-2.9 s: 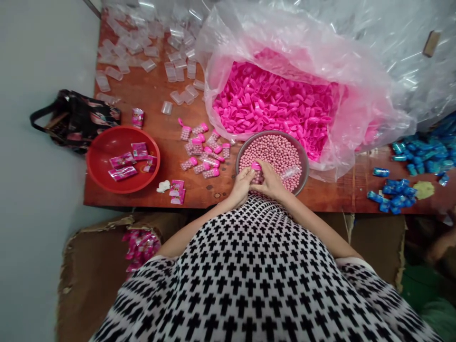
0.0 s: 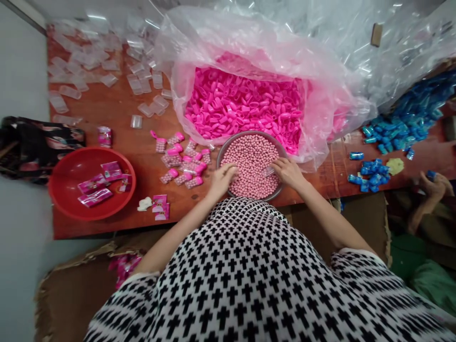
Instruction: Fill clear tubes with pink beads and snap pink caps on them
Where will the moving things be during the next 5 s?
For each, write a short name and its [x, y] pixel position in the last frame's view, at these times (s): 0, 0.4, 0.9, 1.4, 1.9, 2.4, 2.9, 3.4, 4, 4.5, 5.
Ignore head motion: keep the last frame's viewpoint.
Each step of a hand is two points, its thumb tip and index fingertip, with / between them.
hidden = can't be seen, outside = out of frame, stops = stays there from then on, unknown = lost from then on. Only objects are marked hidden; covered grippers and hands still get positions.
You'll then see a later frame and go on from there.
clear plastic tube: [269, 171] [255, 169] [249, 167] [235, 168] [242, 166] [248, 163] [245, 163] [251, 168] [258, 154] [256, 165] [254, 165]
clear plastic tube: [274, 169] [261, 170] [260, 169] [271, 164] [251, 164] [256, 161] [255, 163] [259, 161] [264, 158] hidden hidden
pink plastic cap: hidden hidden hidden hidden hidden hidden hidden hidden [294, 152] [266, 164] [259, 164]
left hand: [235, 167]/[235, 167] [255, 166]/[254, 162] [249, 164]/[248, 160] [241, 166]/[242, 161] [246, 170]/[246, 163] [251, 169]/[251, 165] [250, 167]/[252, 161] [254, 166]/[256, 162] [261, 157]/[263, 152] [260, 163]/[261, 159] [259, 167]/[263, 160]
right hand: [274, 170]/[269, 166] [262, 172]/[259, 168] [263, 169]/[261, 167] [267, 166]/[264, 164] [251, 168]/[251, 160] [256, 168]/[251, 158] [253, 170]/[247, 164] [294, 148]/[289, 147] [295, 153]/[292, 147] [267, 168]/[264, 158] [267, 169]/[257, 161]

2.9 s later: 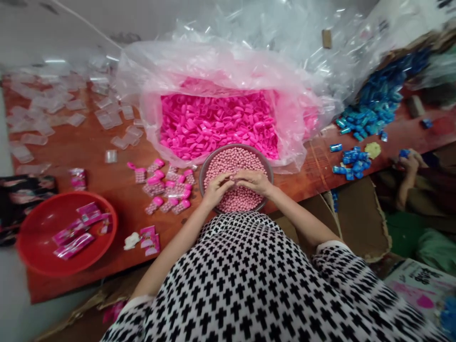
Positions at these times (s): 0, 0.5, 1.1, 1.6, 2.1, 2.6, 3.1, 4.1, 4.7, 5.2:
clear plastic tube: [229, 179] [235, 183] [240, 169] [240, 178] [239, 179] [240, 176] [239, 182] [231, 197] [178, 192] [178, 192]
clear plastic tube: [236, 179] [240, 176] [244, 173] hidden hidden hidden hidden [235, 177] [237, 176] [239, 180]
pink plastic cap: hidden hidden [276, 157] [250, 176] [243, 177] [245, 171] [242, 180] [232, 191] [188, 192] [188, 192]
left hand: [234, 182]/[235, 176] [237, 180]/[239, 175] [241, 172]/[243, 166] [240, 179]/[242, 173] [239, 183]/[243, 174] [237, 182]/[240, 173] [239, 185]/[243, 179] [228, 196]/[232, 190] [220, 183]/[219, 173] [239, 179]/[239, 177]
right hand: [237, 185]/[231, 180] [276, 153]/[272, 153] [275, 160]/[273, 154] [249, 182]/[244, 172] [249, 183]/[238, 176] [242, 178]/[238, 169] [239, 187]/[235, 180] [228, 192]/[223, 194] [240, 174]/[241, 177] [272, 151]/[272, 152]

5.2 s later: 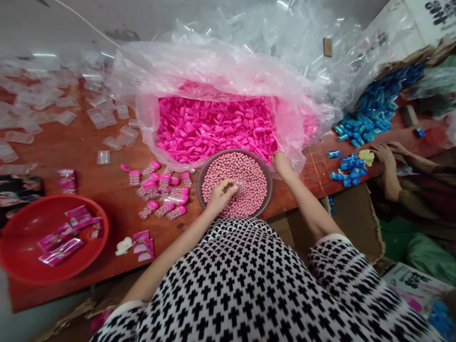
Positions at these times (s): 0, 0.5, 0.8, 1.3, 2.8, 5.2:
pink plastic cap: hidden hidden [248, 174] [241, 189] [230, 183] hidden
left hand: [237, 187]/[237, 184] [239, 186]/[241, 180] [243, 190]/[247, 183] [240, 198]/[244, 193] [231, 189]/[231, 189] [241, 16]/[230, 17]
right hand: [271, 157]/[271, 158] [279, 158]/[280, 157] [253, 182]/[249, 176] [244, 198]/[244, 197] [228, 196]/[228, 174] [275, 12]/[280, 25]

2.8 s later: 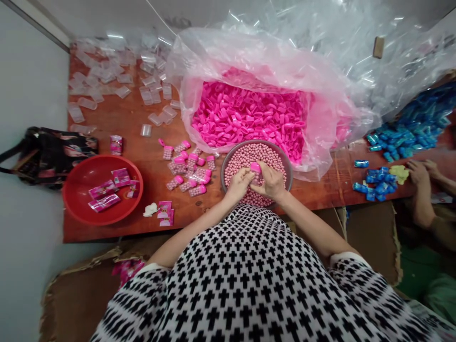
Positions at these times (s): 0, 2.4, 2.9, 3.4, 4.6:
bunch of clear plastic tubes: hidden hidden hidden [295, 47] [253, 170]
left hand: [257, 174]/[255, 174] [292, 10]/[280, 11] unknown
right hand: [251, 181]/[254, 160] [329, 8]/[330, 21] unknown

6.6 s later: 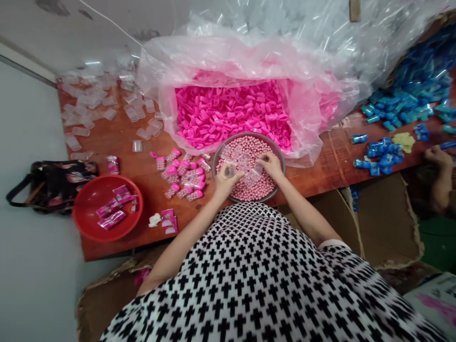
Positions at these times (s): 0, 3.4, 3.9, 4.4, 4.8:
clear plastic tube: [229, 171] hidden hidden hidden [251, 180]
clear plastic tube: [259, 166] [273, 199] [371, 175] [378, 156] [275, 164]
right hand: [255, 160]/[259, 160] [266, 207]/[273, 193] [351, 175]/[375, 168] [362, 158]/[380, 144] [269, 172]/[278, 160]

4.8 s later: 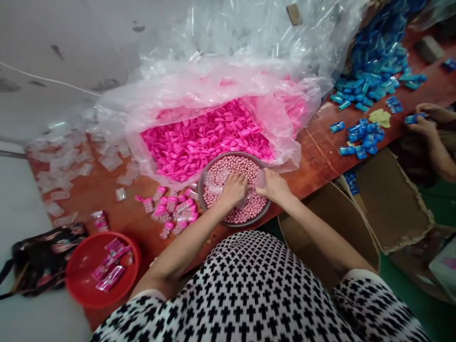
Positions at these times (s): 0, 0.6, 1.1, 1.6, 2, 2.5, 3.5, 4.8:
clear plastic tube: [241, 200] [233, 187] [225, 175] [233, 178] [225, 180] [229, 187] [203, 182] [224, 193]
clear plastic tube: [260, 180] [248, 176] [240, 174] [241, 176] [232, 177] [237, 184] hidden hidden
left hand: [248, 186]/[247, 183] [236, 165]/[238, 168] [227, 173]/[228, 161] [236, 180]/[238, 176] [228, 182]/[231, 177] [236, 189]/[239, 183] [203, 179]/[212, 172] [227, 193]/[231, 191]
right hand: [256, 189]/[262, 174] [240, 179]/[241, 169] [235, 182]/[239, 162] [240, 179]/[241, 173] [234, 181]/[227, 170] [238, 191]/[237, 190] [231, 132]/[231, 134] [228, 193]/[221, 187]

